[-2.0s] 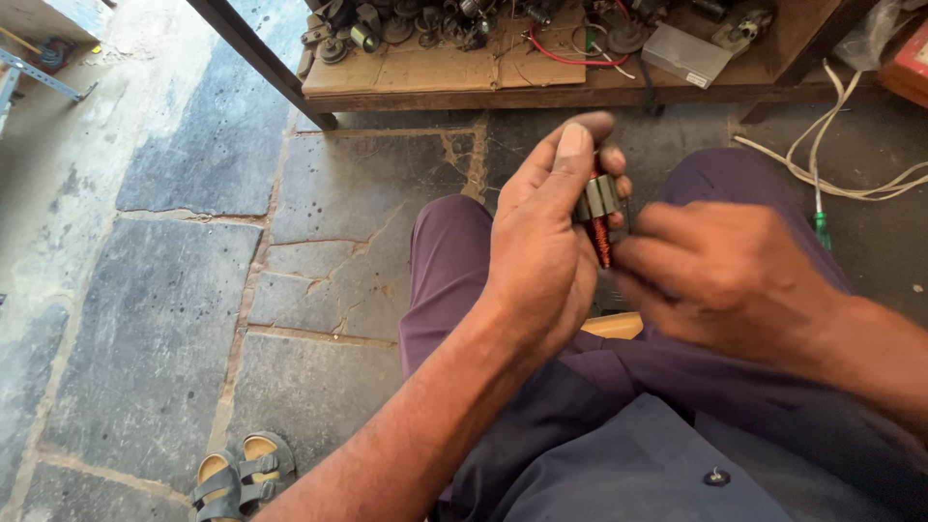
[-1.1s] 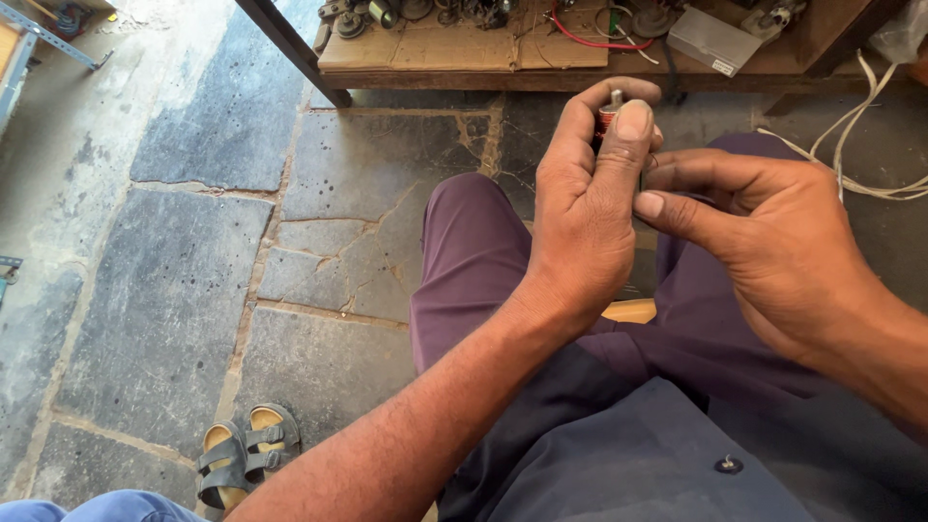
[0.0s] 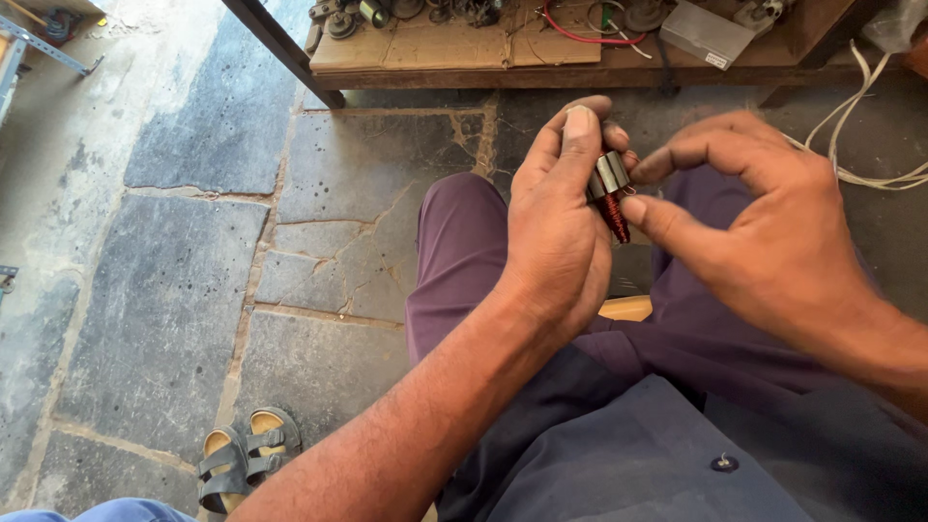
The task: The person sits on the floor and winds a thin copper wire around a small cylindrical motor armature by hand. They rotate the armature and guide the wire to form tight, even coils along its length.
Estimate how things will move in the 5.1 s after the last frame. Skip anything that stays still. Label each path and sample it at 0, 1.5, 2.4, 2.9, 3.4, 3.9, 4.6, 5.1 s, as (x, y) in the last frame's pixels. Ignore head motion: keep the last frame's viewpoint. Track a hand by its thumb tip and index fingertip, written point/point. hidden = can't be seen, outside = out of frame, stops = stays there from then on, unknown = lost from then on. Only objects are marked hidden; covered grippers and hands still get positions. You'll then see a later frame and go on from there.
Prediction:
small copper-wound motor armature: (608, 175) (620, 174) (627, 191) (609, 183) stops
left hand: (572, 120)/(605, 108) (585, 117)/(615, 101) (602, 128)/(623, 112) (567, 130)/(602, 125) (566, 131)/(600, 123) (571, 123)/(604, 107) (557, 133)/(595, 130) (563, 133)/(605, 134)
right hand: (640, 216)/(653, 185) (645, 200)/(660, 189) (670, 186)/(654, 213) (643, 201)/(646, 189) (646, 204)/(667, 187) (656, 185)/(640, 213) (636, 220)/(650, 186) (656, 205)/(662, 186)

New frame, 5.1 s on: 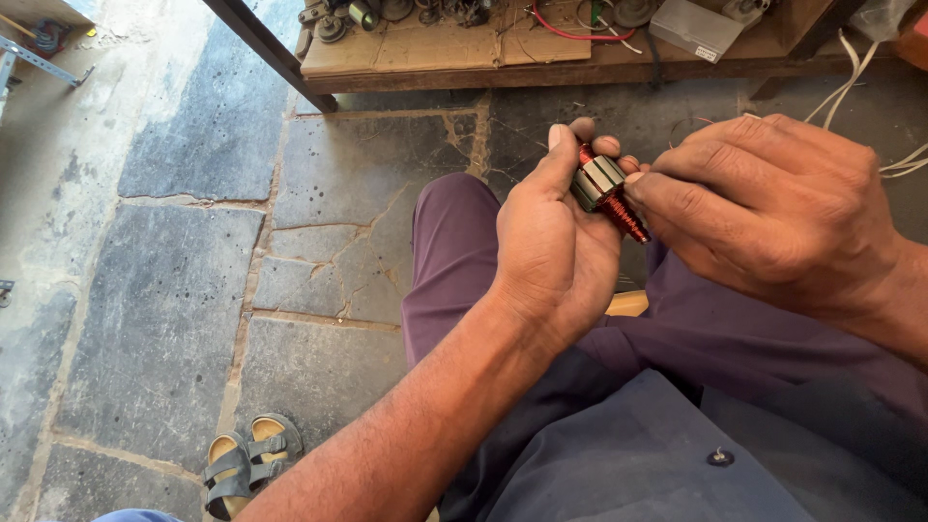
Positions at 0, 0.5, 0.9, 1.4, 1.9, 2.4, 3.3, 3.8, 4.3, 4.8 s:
small copper-wound motor armature: (597, 181) (606, 182) (610, 177) (609, 177) (629, 186) (615, 183) (608, 173) (593, 165) (560, 143) (568, 128)
left hand: (549, 130)/(591, 130) (567, 126)/(597, 121) (566, 122)/(600, 111) (564, 120)/(602, 110) (612, 129)/(639, 115) (598, 120)/(619, 108) (586, 105)/(614, 97) (586, 99)/(603, 93) (572, 93)/(583, 93) (588, 98)/(600, 88)
right hand: (641, 200)/(646, 181) (644, 198)/(659, 179) (656, 185)/(651, 182) (652, 179)/(641, 191) (645, 154)/(633, 86) (643, 169)/(637, 135) (646, 173)/(624, 159) (636, 181)/(609, 189) (636, 180)/(612, 150) (687, 157)/(626, 161)

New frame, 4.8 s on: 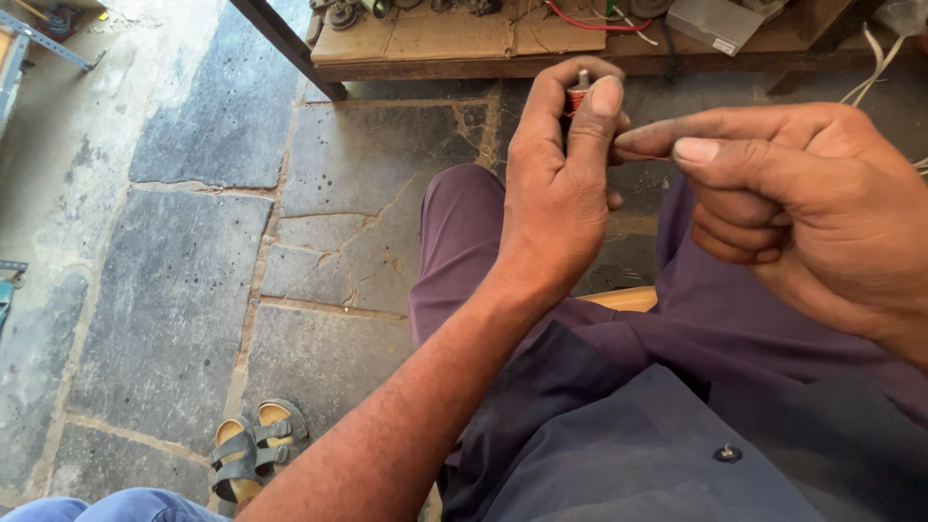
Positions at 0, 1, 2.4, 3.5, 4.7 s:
small copper-wound motor armature: (583, 122) (575, 171) (599, 132) (637, 135) (643, 155)
left hand: (605, 91)/(616, 81) (546, 103)/(581, 111) (616, 103)/(559, 55) (660, 173)/(666, 71) (669, 156)/(682, 116)
right hand: (707, 154)/(642, 157) (645, 223)/(616, 187) (663, 173)/(638, 159) (668, 163)/(665, 134) (689, 146)/(687, 121)

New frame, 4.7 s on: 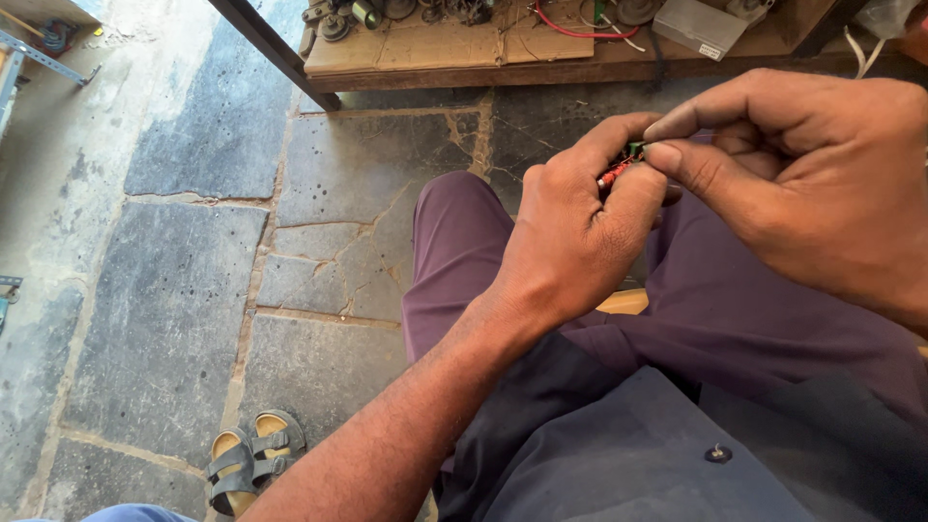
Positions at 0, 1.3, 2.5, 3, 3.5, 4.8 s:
small copper-wound motor armature: (626, 160) (649, 133) (652, 153) (640, 143) (643, 144) (571, 148)
thin copper wire: hidden hidden hidden (723, 128) hidden (638, 149)
left hand: (651, 160)/(664, 121) (622, 140)/(662, 85) (628, 150)/(669, 107) (611, 137)/(653, 102) (615, 136)/(656, 106) (557, 107)/(613, 76)
right hand: (671, 150)/(669, 126) (683, 96)/(689, 93) (695, 123)/(697, 107) (688, 125)/(685, 127) (703, 108)/(701, 112) (695, 148)/(682, 149)

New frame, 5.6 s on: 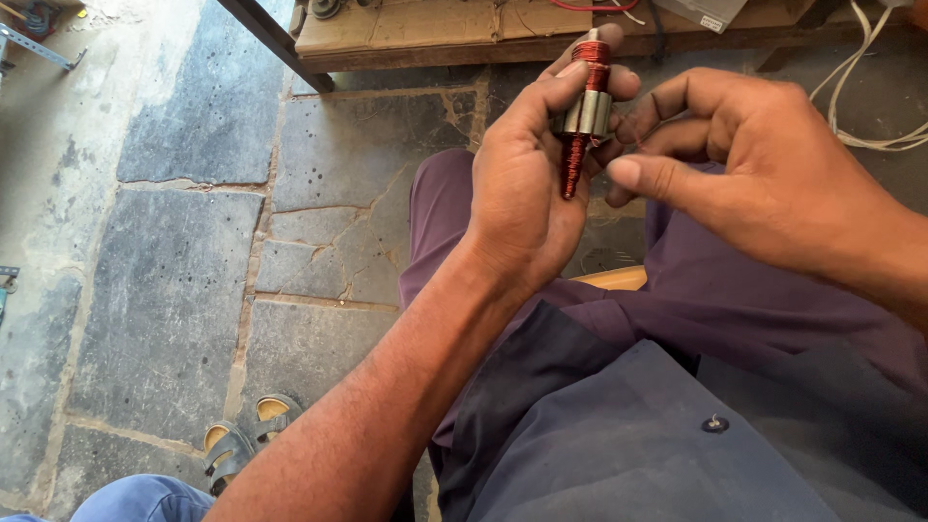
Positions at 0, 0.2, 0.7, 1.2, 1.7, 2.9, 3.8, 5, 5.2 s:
small copper-wound motor armature: (584, 113) (584, 103) (622, 116) (621, 113) (607, 113) (578, 118) (615, 130) (647, 145) (619, 134)
thin copper wire: (621, 133) (646, 109) (654, 97) (646, 109) (651, 99) hidden hidden hidden hidden
left hand: (563, 73)/(613, 34) (565, 60)/(607, 28) (599, 79)/(616, 31) (592, 74)/(614, 37) (573, 59)/(619, 30) (540, 81)/(584, 58) (575, 68)/(626, 52) (647, 98)/(664, 62) (608, 84)/(619, 45)
right hand: (631, 173)/(632, 137) (660, 119)/(630, 116) (687, 104)/(672, 98) (672, 132)/(661, 108) (691, 95)/(664, 80) (653, 163)/(622, 136) (661, 101)/(668, 89) (678, 107)/(684, 100) (667, 144)/(656, 117)

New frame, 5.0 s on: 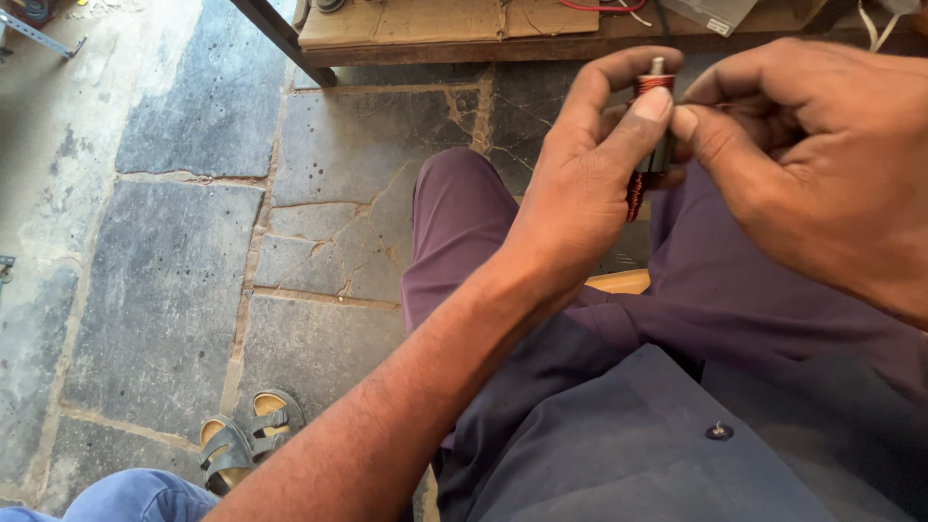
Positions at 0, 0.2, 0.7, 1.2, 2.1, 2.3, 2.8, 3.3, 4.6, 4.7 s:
small copper-wound motor armature: (651, 145) (622, 134) (614, 119) (603, 111) (628, 122) (624, 112) (623, 84) (620, 87) (629, 99) (628, 96)
thin copper wire: hidden hidden hidden (626, 121) hidden hidden (659, 87) hidden hidden (662, 105)
left hand: (651, 98)/(669, 61) (612, 82)/(623, 43) (583, 70)/(603, 45) (556, 69)/(596, 57) (612, 74)/(595, 63) (602, 66)/(592, 54) (578, 48)/(579, 19) (579, 53)/(576, 23) (644, 117)/(618, 9) (642, 125)/(613, 3)
right hand: (684, 107)/(690, 100) (672, 144)/(661, 117) (659, 179)/(646, 155) (658, 146)/(667, 123) (667, 140)/(673, 128) (685, 132)/(686, 103) (696, 71)/(677, 92) (670, 95)/(663, 82) (683, 92)/(681, 83) (686, 96)/(678, 84)

